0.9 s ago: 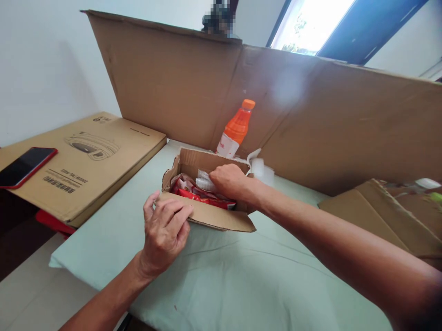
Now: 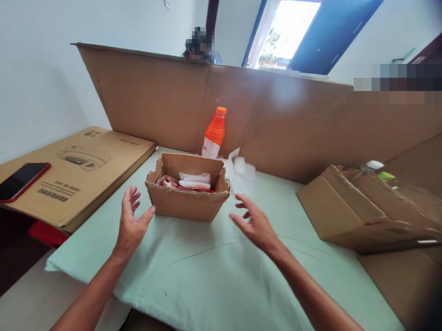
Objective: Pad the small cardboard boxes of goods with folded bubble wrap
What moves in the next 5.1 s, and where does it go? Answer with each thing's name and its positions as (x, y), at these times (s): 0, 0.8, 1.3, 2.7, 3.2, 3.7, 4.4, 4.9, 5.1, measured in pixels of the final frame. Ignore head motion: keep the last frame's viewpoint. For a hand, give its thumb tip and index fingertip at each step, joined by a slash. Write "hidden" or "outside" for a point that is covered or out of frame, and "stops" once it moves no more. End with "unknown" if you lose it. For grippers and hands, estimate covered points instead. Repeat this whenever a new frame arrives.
small cardboard box with red packets: (188, 188) (230, 231) (199, 212) (131, 133) (141, 136) stops
small cardboard box with two red snack bags: (338, 207) (338, 207) (338, 207) (338, 207) (338, 207) (338, 207) (300, 235) (250, 265) (216, 209)
left hand: (154, 206)/(133, 185) (195, 282)/(170, 232) (181, 253)/(153, 216) (135, 156)/(125, 149) (163, 213)/(162, 202) (211, 242)/(210, 225) (234, 293)/(233, 260) unknown
right hand: (233, 210)/(234, 194) (256, 247)/(252, 226) (219, 224)/(221, 206) (186, 212)/(181, 203) (175, 223)/(174, 218) (249, 260)/(244, 249) (385, 294)/(369, 282) (334, 312)/(313, 313) (281, 247)/(262, 241)

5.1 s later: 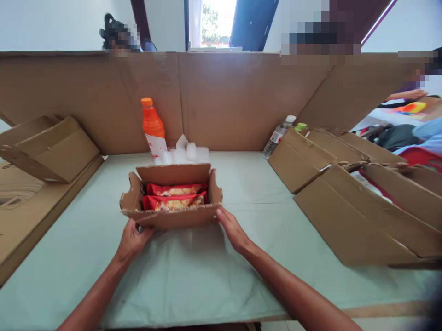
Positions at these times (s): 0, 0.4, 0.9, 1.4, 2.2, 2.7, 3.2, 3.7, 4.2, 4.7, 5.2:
small cardboard box with two red snack bags: (173, 198) (166, 191) (170, 193) (165, 184) stops
bubble wrap piece: hidden hidden (203, 143) (218, 192) (212, 213) (211, 219) (211, 232) (210, 236) (208, 239) (209, 246) (209, 256)
left hand: (153, 226)/(149, 219) (150, 210)/(144, 204) (151, 211)/(144, 206) (147, 213)/(139, 200) (166, 247)/(170, 229) (179, 274)/(199, 242) (193, 255)/(196, 238) (193, 278)/(203, 257) (198, 270)/(203, 250) (196, 267)/(199, 248) (192, 271)/(197, 253)
right hand: (217, 211)/(207, 211) (207, 174)/(205, 174) (206, 145)/(208, 145) (237, 204)/(233, 198) (212, 241)/(210, 225) (213, 265)/(207, 259) (232, 282)/(225, 273) (219, 273)/(210, 271) (222, 284)/(212, 275) (222, 287)/(216, 270) (228, 283)/(224, 266)

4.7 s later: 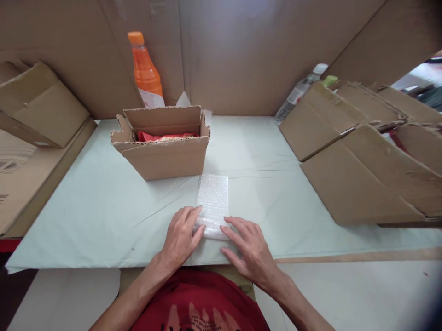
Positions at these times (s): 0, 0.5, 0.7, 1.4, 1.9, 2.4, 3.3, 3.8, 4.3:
bubble wrap piece: (213, 207) (213, 215) (212, 214) (204, 208) (193, 230) (201, 259) (174, 145) stops
left hand: (200, 224)/(204, 209) (197, 227)/(202, 213) (199, 229)/(203, 213) (193, 216)/(191, 202) (190, 225)/(178, 204) (191, 253)/(193, 218) (137, 168)/(138, 139) (124, 165)/(104, 134) (133, 177)/(108, 154)
right hand: (225, 240)/(220, 227) (231, 237)/(228, 224) (226, 238)/(219, 227) (221, 223)/(212, 214) (216, 237)/(206, 233) (206, 256)/(202, 243) (183, 139)/(193, 145) (193, 121)/(186, 130) (201, 110)/(200, 121)

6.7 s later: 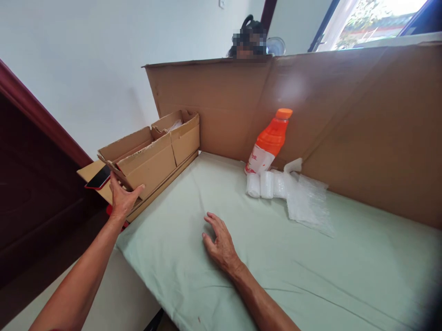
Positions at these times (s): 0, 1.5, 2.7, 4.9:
small cardboard box with two red snack bags: (138, 165) (153, 168) stops
left hand: (144, 185)/(117, 169) (233, 279)/(233, 255) outside unknown
right hand: (206, 235)/(203, 218) (263, 319)/(263, 285) unknown

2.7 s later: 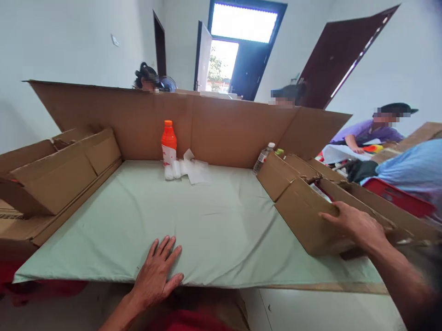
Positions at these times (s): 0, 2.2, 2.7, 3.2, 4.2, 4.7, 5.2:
small cardboard box with blue and white snack bags: (318, 216) hidden (170, 217) (169, 207) (188, 175) stops
bubble wrap piece: (197, 173) (196, 170) (209, 175) (225, 194) (225, 199) (216, 210) (216, 216)
right hand: (316, 207)/(328, 211) (190, 181)/(195, 174) (228, 189)/(222, 192) (199, 222)/(196, 203) (226, 213)/(225, 205) (220, 225)/(219, 223) (222, 240)/(216, 240)

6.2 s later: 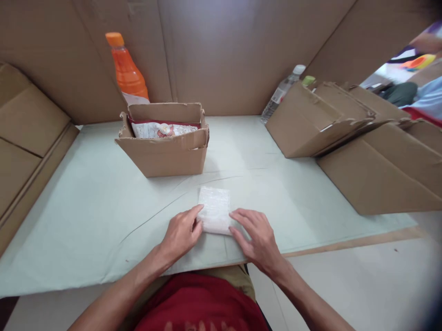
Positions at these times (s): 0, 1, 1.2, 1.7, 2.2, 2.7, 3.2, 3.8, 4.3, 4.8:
small cardboard box with blue and white snack bags: (166, 141) (166, 141) (166, 141) (171, 138) (170, 139) (173, 142) (180, 171) (59, 131) (52, 117) (53, 123)
bubble wrap piece: (215, 211) (213, 234) (214, 239) (179, 115) (163, 139) (171, 139) (171, 139) (171, 139) (171, 139) hidden
left hand: (198, 221)/(205, 207) (199, 234)/(203, 206) (202, 239)/(210, 212) (139, 164)/(146, 146) (139, 152)/(133, 126) (138, 169)/(123, 152) (164, 235)/(142, 209) (84, 168)/(67, 157) (89, 155)/(84, 148) (86, 157)/(82, 151)
right hand: (230, 227)/(223, 217) (221, 235)/(216, 224) (221, 237)/(217, 229) (186, 114)/(190, 118) (171, 142)/(170, 142) (219, 159)/(220, 147) (209, 177)/(209, 168) (98, 169)/(103, 145) (94, 151)/(100, 140) (103, 189)/(104, 175)

